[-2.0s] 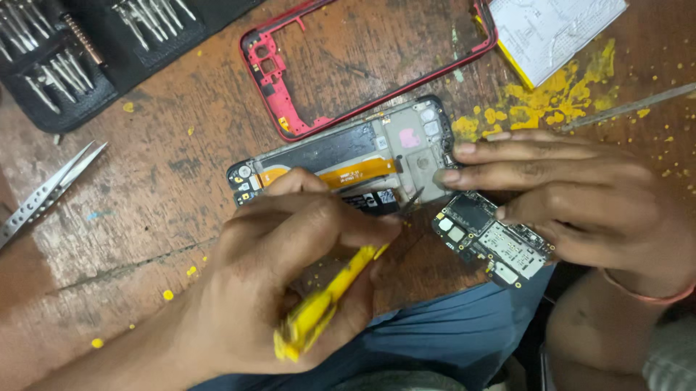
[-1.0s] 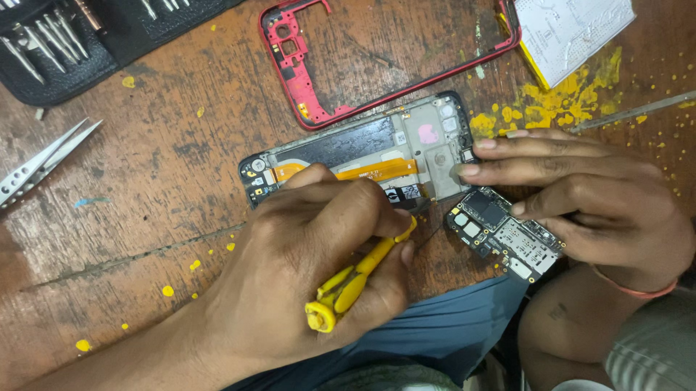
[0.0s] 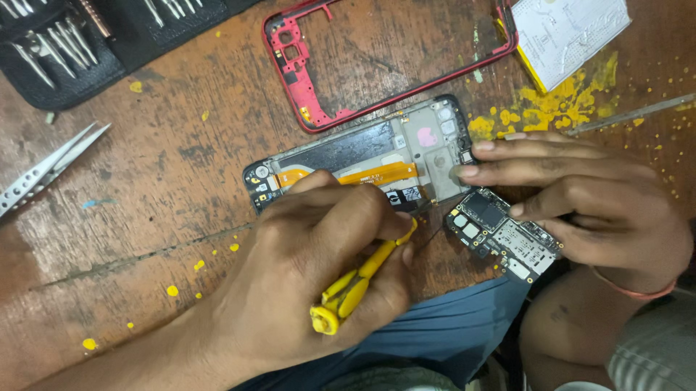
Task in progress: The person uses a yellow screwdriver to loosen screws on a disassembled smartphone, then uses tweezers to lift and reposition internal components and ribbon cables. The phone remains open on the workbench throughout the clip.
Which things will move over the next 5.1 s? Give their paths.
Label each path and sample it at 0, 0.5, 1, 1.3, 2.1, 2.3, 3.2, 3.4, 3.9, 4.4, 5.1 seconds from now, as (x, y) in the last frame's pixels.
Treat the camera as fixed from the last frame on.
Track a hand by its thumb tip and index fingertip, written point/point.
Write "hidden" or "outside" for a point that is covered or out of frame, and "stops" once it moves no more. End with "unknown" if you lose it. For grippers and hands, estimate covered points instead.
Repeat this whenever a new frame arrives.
yellow screwdriver: (373, 265) (388, 264) (391, 260) (392, 259) (394, 259) (388, 258) stops
left hand: (398, 265)/(391, 241) (402, 276)/(407, 246) (409, 273)/(405, 250) (409, 271)/(408, 245) (409, 268)/(411, 245) (406, 268)/(410, 242) (406, 275)/(413, 247) (405, 274)/(411, 246) (405, 266)/(410, 245) stops
right hand: (541, 221)/(529, 220) (534, 222)/(540, 221) (533, 223)/(540, 219) (537, 218)/(542, 216) (535, 221)/(542, 217) (538, 223)/(543, 218) (531, 220)/(540, 219) (538, 225)/(544, 222) (539, 223)/(539, 220) (534, 224)/(544, 220) (535, 223)/(546, 220)

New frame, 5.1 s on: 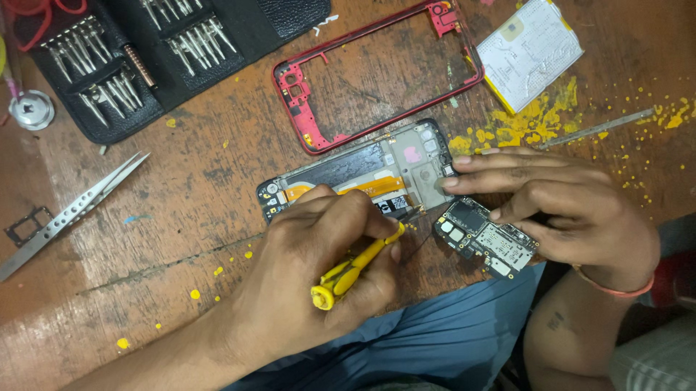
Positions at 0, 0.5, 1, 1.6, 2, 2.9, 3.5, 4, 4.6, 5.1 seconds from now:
yellow screwdriver: (367, 255) (367, 255) (366, 254) (368, 255) (366, 256) (301, 206) (335, 190) (333, 197) stops
left hand: (381, 264)/(379, 242) (385, 263)/(379, 246) (380, 266)/(381, 246) (381, 265)/(382, 246) (380, 265)/(381, 245) (338, 180)/(314, 153) (360, 187)/(351, 176) stops

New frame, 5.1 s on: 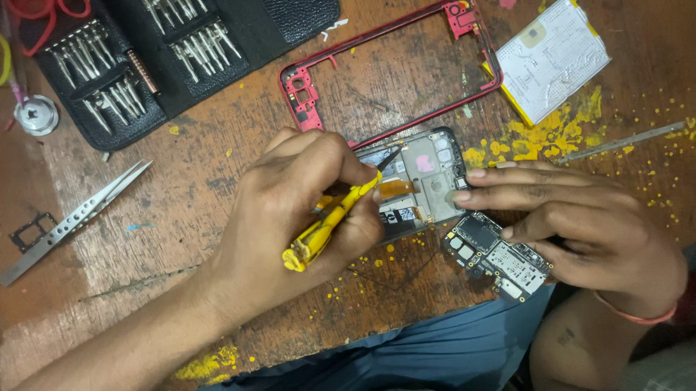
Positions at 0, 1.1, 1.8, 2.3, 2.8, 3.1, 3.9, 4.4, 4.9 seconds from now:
yellow screwdriver: (340, 211) (344, 209) (344, 204) (342, 205) (251, 202) (198, 196) (194, 207) stops
phone motherboard: (497, 254) (499, 251) (497, 245) (494, 242) (506, 243) (522, 239) (514, 208) (505, 173) (458, 168)
left hand: (367, 201)/(354, 191) (373, 196)/(357, 190) (373, 202)/(357, 189) (372, 195)/(357, 187) (227, 210)/(259, 158) (173, 230)/(202, 168) (382, 259)/(415, 220) (369, 227)/(377, 211) (370, 214)/(374, 205)
right hand: (512, 245)/(513, 239) (510, 241)/(516, 236) (514, 244)/(526, 234) (519, 238)/(526, 234) (529, 244)/(529, 236) (523, 245)/(538, 220) (538, 196)/(531, 182) (543, 155)/(540, 136) (488, 148)/(477, 130)

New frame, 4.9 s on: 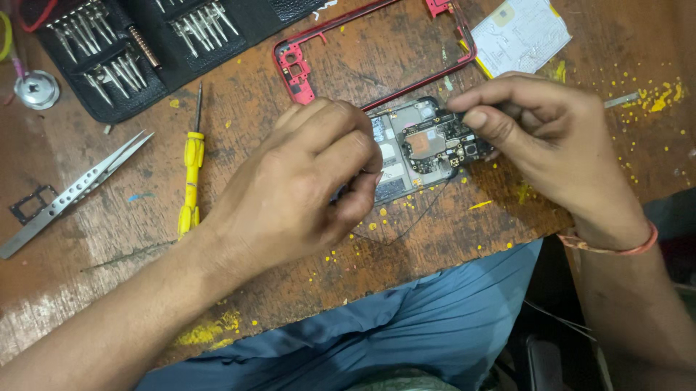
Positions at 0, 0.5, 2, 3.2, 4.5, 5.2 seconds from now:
phone motherboard: (446, 142) (475, 130) (426, 150) (423, 150) (426, 145) (431, 149)
left hand: (363, 180)/(366, 167) (363, 182)/(367, 168) (365, 183)/(373, 164) (381, 190)/(396, 155) (396, 214)/(412, 166) (410, 225)/(419, 159)
right hand: (472, 121)/(462, 105) (500, 95)/(499, 68) (450, 202)/(425, 142) (447, 200)/(427, 123) (458, 196)/(444, 113) (458, 201)/(441, 112)

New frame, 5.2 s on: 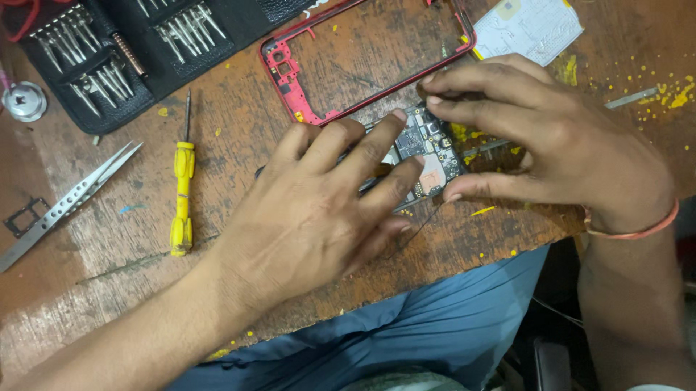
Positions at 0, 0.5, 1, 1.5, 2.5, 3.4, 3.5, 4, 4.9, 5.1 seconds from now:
opened smartphone chassis with orange ribbon cable: (386, 161) (386, 161) (386, 161) (386, 161) (382, 178) (379, 159) (378, 162) (378, 171) (375, 165) (374, 166)
left hand: (404, 229)/(412, 160) (398, 234)/(414, 152) (401, 236)/(403, 163) (397, 234)/(411, 163) (399, 248)/(409, 201) (382, 228)/(420, 188) (398, 240)/(418, 193) (391, 238)/(416, 194) (399, 240)/(407, 188) (397, 237)/(405, 185)
right hand: (455, 201)/(434, 109) (451, 204)/(433, 108) (456, 208)/(434, 118) (457, 221)/(430, 113) (481, 178)/(445, 115) (475, 202)/(443, 116) (473, 201)/(442, 113) (476, 198)/(444, 127) (470, 201)/(446, 123) (468, 201)/(443, 119)

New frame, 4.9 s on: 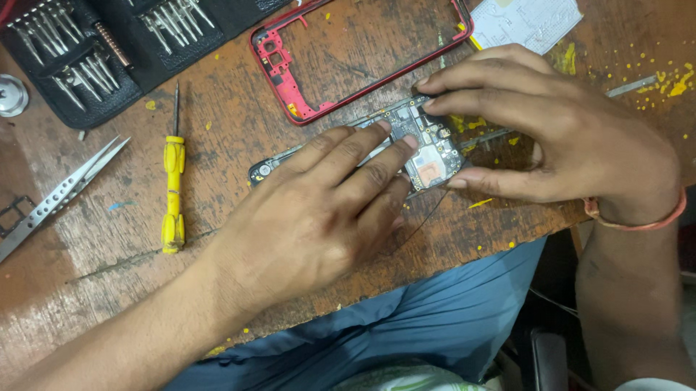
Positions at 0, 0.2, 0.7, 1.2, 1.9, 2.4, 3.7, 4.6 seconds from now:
phone motherboard: (424, 142) (423, 143) (424, 141) (421, 142) (420, 142) (414, 137) (411, 141) (407, 148)
left hand: (392, 233)/(399, 180) (390, 230)/(397, 178) (401, 233)/(394, 172) (398, 232)/(406, 178) (389, 228)/(411, 176) (400, 235)/(423, 167) (359, 216)/(371, 182) (380, 230)/(389, 169)
right hand: (464, 193)/(438, 114) (461, 193)/(436, 110) (460, 195)/(432, 88) (455, 192)/(431, 65) (457, 195)/(430, 85) (455, 187)/(443, 75) (459, 205)/(468, 149) (425, 202)/(424, 171)

